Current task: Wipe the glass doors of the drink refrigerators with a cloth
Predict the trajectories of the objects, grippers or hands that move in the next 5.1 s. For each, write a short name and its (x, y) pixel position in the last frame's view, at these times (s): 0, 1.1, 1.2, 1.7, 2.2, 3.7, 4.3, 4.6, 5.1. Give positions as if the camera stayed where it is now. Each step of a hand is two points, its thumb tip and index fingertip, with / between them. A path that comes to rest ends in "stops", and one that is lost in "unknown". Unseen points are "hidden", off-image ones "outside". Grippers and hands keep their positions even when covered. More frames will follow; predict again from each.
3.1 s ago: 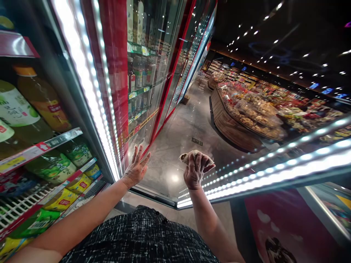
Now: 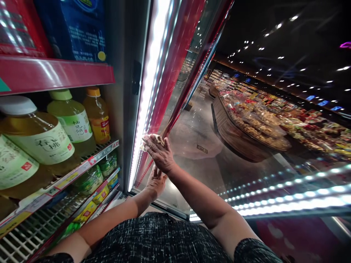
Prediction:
beige cleaning cloth: (153, 143) (191, 154) (193, 156) (213, 172) (225, 189) (291, 208) (292, 201) (284, 199) (273, 196)
left hand: (164, 180)/(169, 171) (166, 161)/(158, 144) (166, 162)/(159, 143) (179, 163)/(158, 140) (183, 164)/(160, 142) (201, 167)/(181, 141) (198, 168)/(190, 148) (200, 170)/(205, 154) (199, 171)/(206, 155)
right hand: (149, 151)/(142, 145) (189, 163)/(180, 153) (190, 164)/(183, 154) (208, 178)/(202, 169) (220, 192)/(212, 182) (277, 207)/(284, 197) (273, 199)/(288, 194) (267, 198)/(287, 195) (254, 192)/(269, 187)

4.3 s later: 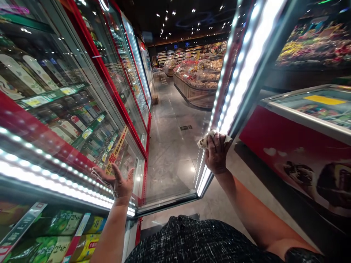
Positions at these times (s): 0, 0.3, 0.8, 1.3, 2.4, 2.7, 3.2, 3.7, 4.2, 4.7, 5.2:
beige cleaning cloth: (214, 140) (205, 144) (199, 147) (190, 149) (167, 143) (157, 156) (143, 158) (124, 161) (108, 168) (107, 167) (84, 171)
left hand: (134, 168)/(110, 159) (136, 169)/(119, 156) (137, 169)/(120, 157) (133, 171)/(117, 158) (110, 174)/(97, 163) (103, 174)/(94, 165) (99, 176)/(94, 167) (97, 177)/(80, 163) (77, 177)/(71, 165) (57, 162)/(33, 141) (54, 161)/(24, 142)
right hand: (205, 148)/(207, 137) (199, 151)/(201, 141) (190, 152)/(189, 143) (183, 155)/(177, 148) (162, 152)/(154, 142) (156, 161)/(144, 157) (142, 163)/(128, 159) (127, 166)/(109, 164) (108, 175)/(92, 171) (109, 174)/(92, 170) (86, 180)/(67, 176)

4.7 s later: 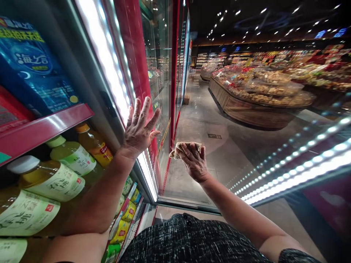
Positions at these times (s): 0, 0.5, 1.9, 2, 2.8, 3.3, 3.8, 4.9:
beige cleaning cloth: (186, 150) (171, 147) (196, 139) (193, 145) (238, 148) (248, 151) (265, 156) (329, 146)
left hand: (158, 132)/(160, 109) (157, 131)/(162, 107) (168, 135)/(163, 106) (173, 137)/(161, 105) (185, 140)/(156, 105) (188, 141)/(161, 115) (186, 141)/(164, 126) (189, 150)/(163, 127)
right hand: (183, 157)/(176, 149) (169, 155)/(159, 147) (191, 148)/(184, 138) (192, 152)/(184, 143) (232, 155)/(225, 145) (246, 157)/(238, 147) (258, 161)/(250, 152) (314, 151)/(316, 140)

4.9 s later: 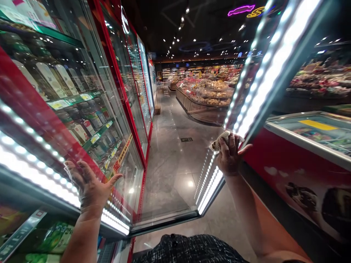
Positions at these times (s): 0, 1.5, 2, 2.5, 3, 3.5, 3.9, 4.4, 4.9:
beige cleaning cloth: (226, 142) (223, 134) (210, 139) (191, 146) (172, 153) (160, 158) (140, 157) (128, 161) (106, 161)
left hand: (122, 173)/(77, 159) (124, 176)/(79, 161) (122, 172)/(87, 160) (121, 173)/(90, 159) (108, 178)/(92, 162) (103, 177)/(82, 166) (104, 177)/(81, 165) (105, 176)/(78, 163) (103, 176)/(74, 162)
right hand: (221, 148)/(218, 139) (215, 145)/(218, 132) (198, 148)/(203, 137) (185, 154)/(183, 143) (169, 160)/(163, 150) (162, 165)/(148, 158) (140, 166)/(127, 158) (132, 169)/(113, 165) (112, 169)/(90, 165)

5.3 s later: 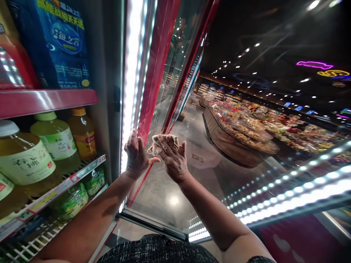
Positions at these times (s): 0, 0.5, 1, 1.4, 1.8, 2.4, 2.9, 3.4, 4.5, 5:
beige cleaning cloth: (164, 145) (151, 138) (157, 125) (161, 126) (172, 127) (196, 149) (234, 163) (273, 176) (314, 201) (336, 204)
left hand: (160, 157)/(141, 135) (152, 153)/(131, 141) (158, 156)/(127, 137) (157, 155)/(126, 137) (159, 158)/(137, 132) (169, 146)/(158, 115) (177, 124)/(172, 91) (173, 123)/(172, 94) (250, 172)/(287, 161) (246, 170)/(284, 161)
right hand: (162, 152)/(152, 143) (148, 147)/(137, 141) (152, 137)/(144, 128) (154, 139)/(144, 129) (168, 140)/(157, 131) (195, 157)/(184, 147) (230, 171)/(222, 160) (255, 180)/(255, 169) (295, 200)/(314, 191) (316, 204)/(337, 195)

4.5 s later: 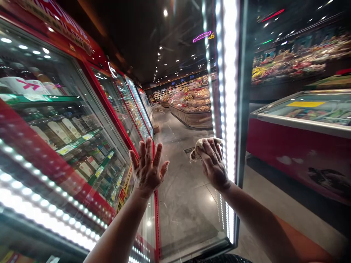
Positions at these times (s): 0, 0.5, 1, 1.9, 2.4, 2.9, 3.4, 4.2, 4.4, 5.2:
beige cleaning cloth: (206, 149) (217, 140) (211, 137) (183, 146) (170, 140) (156, 141) (144, 150) (128, 166) (122, 162) (107, 172)
left hand: (167, 161)/(161, 143) (166, 160)/(161, 144) (166, 158)/(162, 142) (162, 162)/(158, 143) (137, 160)/(137, 144) (120, 159)/(119, 143) (107, 157)/(115, 141) (68, 147)/(58, 124) (72, 148)/(58, 125) (59, 152)/(53, 125)
right hand: (203, 155)/(197, 144) (214, 147)/(209, 136) (209, 145)/(209, 133) (182, 150)/(177, 140) (168, 150)/(159, 138) (155, 152)/(146, 140) (144, 158)/(136, 148) (128, 173)/(112, 167) (123, 172)/(108, 164) (110, 181)/(94, 175)

